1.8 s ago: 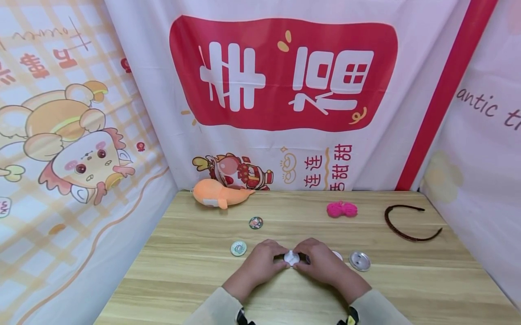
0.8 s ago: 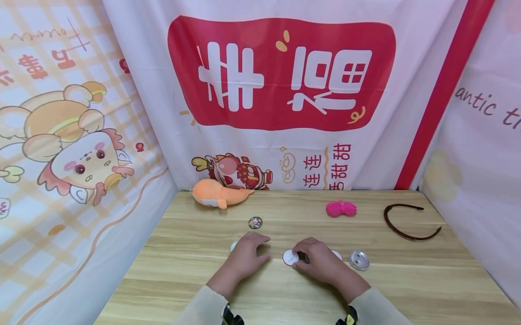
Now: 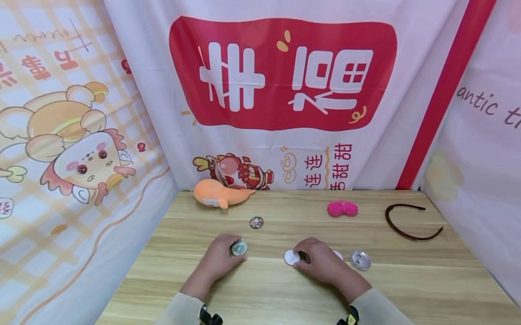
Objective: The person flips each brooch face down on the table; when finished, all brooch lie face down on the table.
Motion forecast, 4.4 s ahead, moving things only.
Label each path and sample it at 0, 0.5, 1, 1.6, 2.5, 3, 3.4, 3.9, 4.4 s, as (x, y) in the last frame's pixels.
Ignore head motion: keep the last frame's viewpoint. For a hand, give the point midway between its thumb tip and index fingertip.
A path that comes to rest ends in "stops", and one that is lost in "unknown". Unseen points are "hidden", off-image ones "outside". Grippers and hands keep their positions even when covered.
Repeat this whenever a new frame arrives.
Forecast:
light green round brooch: (239, 248) (240, 248) (250, 252) (269, 257) (269, 257) (270, 257) (269, 257) (270, 254) (270, 251)
left hand: (241, 245) (239, 246) (251, 249) (270, 254) (267, 258) (267, 259) (267, 260) (266, 252) (264, 247)

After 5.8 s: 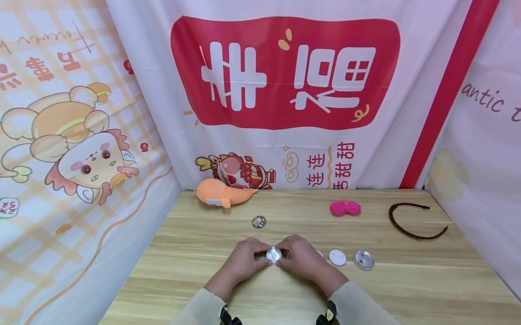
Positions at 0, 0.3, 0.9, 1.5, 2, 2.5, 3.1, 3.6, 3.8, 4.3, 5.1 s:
dark multicolored round brooch: (259, 222) (259, 222) (259, 222) (258, 222) (259, 222) (258, 227) (254, 246) (254, 254) stops
left hand: (269, 254) (269, 254) (267, 246) (255, 221) (256, 219) (255, 224) (251, 243) (251, 253) stops
right hand: (272, 255) (272, 255) (272, 254) (272, 254) (272, 254) (272, 255) (272, 255) (272, 255) (272, 255) (269, 254) (250, 257)

